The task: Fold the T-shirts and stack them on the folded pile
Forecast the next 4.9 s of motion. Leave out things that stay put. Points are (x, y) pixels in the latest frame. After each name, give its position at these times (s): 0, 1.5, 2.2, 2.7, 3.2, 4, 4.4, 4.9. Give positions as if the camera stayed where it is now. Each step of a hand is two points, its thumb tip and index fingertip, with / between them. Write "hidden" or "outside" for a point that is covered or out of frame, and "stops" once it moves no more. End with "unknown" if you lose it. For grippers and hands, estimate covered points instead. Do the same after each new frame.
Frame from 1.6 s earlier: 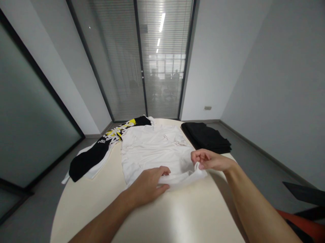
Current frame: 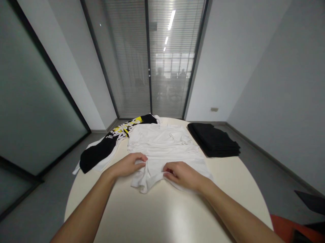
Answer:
left hand: (146, 164)/(146, 164) (153, 172)/(154, 172) (137, 141)/(138, 139) (132, 140)/(133, 139) (131, 141)/(132, 139) stops
right hand: (166, 174)/(165, 175) (168, 174)/(167, 166) (169, 165)/(168, 165) (176, 179)/(171, 169) (181, 177)/(176, 175) (182, 177)/(177, 174) (177, 183)/(179, 178) (179, 185)/(178, 181)

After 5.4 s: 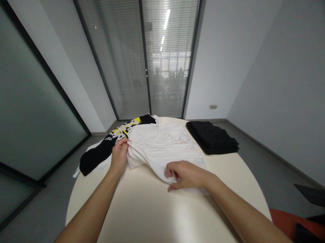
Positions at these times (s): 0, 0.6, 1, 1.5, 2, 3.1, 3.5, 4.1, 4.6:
white T-shirt: (166, 150) (166, 150) (165, 152) (167, 156) stops
left hand: (129, 145)/(131, 143) (130, 143)/(131, 142) (130, 144)/(131, 142) (133, 146)/(135, 146) (137, 149)/(138, 150) stops
right hand: (172, 189)/(170, 178) (177, 180)/(171, 181) (182, 190)/(174, 178) (188, 185)/(182, 189) (200, 179)/(196, 172) (202, 176)/(204, 170) (197, 182)/(199, 172) (181, 190)/(178, 187) (181, 198)/(178, 192)

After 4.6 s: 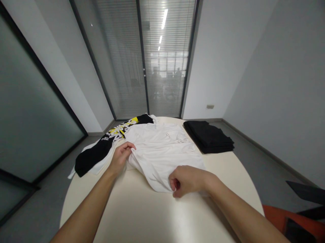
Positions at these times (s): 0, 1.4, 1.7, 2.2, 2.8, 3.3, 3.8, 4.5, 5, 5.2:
white T-shirt: (165, 155) (162, 168) stops
left hand: (132, 150)/(134, 150) (139, 156)/(138, 154) (133, 157)/(132, 153) (134, 155)/(134, 151) (130, 153)/(131, 149) stops
right hand: (177, 197)/(175, 191) (160, 236)/(148, 217) (156, 234)/(153, 222) (145, 241)/(142, 222) (139, 235)/(141, 222) (140, 232)/(142, 224) (142, 231)/(141, 224) (146, 225)/(146, 219) (137, 241)/(137, 233) outside/(131, 234)

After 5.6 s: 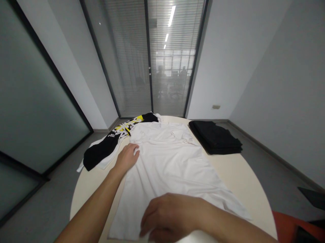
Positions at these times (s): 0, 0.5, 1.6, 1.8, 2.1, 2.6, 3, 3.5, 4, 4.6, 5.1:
white T-shirt: (168, 170) (166, 170) (167, 171) (167, 171) (167, 171) (167, 171) (168, 171) (168, 172) (168, 178) (168, 176) (169, 181)
left hand: (138, 151)/(138, 148) (141, 153)/(140, 146) (203, 207)/(202, 210) (207, 214)/(205, 212) (212, 219)/(206, 216) (198, 220)/(198, 213) (189, 221)/(190, 219) (191, 229)/(189, 223) outside (155, 133)/(158, 134) (146, 141)/(148, 140)
right hand: (154, 238)/(144, 239) (192, 170)/(185, 156) (194, 168)/(186, 154) (194, 168)/(186, 154) (194, 168)/(186, 154) (196, 171)/(186, 153) (196, 170)/(186, 153) (196, 170)/(187, 155) (184, 158)/(183, 155) (177, 131)/(175, 137) (193, 136)/(188, 143)

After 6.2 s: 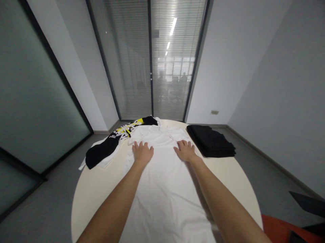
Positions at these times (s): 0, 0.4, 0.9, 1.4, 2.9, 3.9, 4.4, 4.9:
white T-shirt: (165, 178) (164, 178) (163, 178) (164, 179) (164, 180) (164, 178) (163, 168) (165, 167)
left hand: (151, 147)/(146, 144) (149, 147)/(147, 144) (153, 152)/(149, 145) (154, 153)/(148, 145) (153, 151)/(151, 146) (156, 150)/(152, 146) (158, 148)/(157, 141) (159, 149)/(157, 141)
right hand: (175, 147)/(178, 143) (177, 148)/(179, 142) (177, 148)/(180, 143) (177, 149)/(181, 143) (182, 147)/(182, 145) (181, 150)/(183, 149) (176, 138)/(178, 139) (195, 126)/(194, 126)

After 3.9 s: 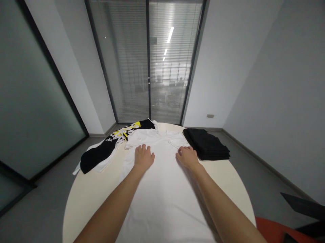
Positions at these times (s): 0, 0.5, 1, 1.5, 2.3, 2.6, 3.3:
white T-shirt: (161, 182) (160, 172) (162, 171) (161, 171) (158, 173) stops
left hand: (153, 153)/(150, 149) (155, 152)/(154, 144) (156, 152)/(154, 144) (156, 152)/(154, 144) (128, 142)/(124, 139) (123, 138)/(119, 135) (137, 140)/(140, 130)
right hand: (178, 153)/(180, 152) (173, 142)/(175, 142) (191, 130)/(190, 130) (176, 139)/(177, 136) (175, 143)/(177, 138) stops

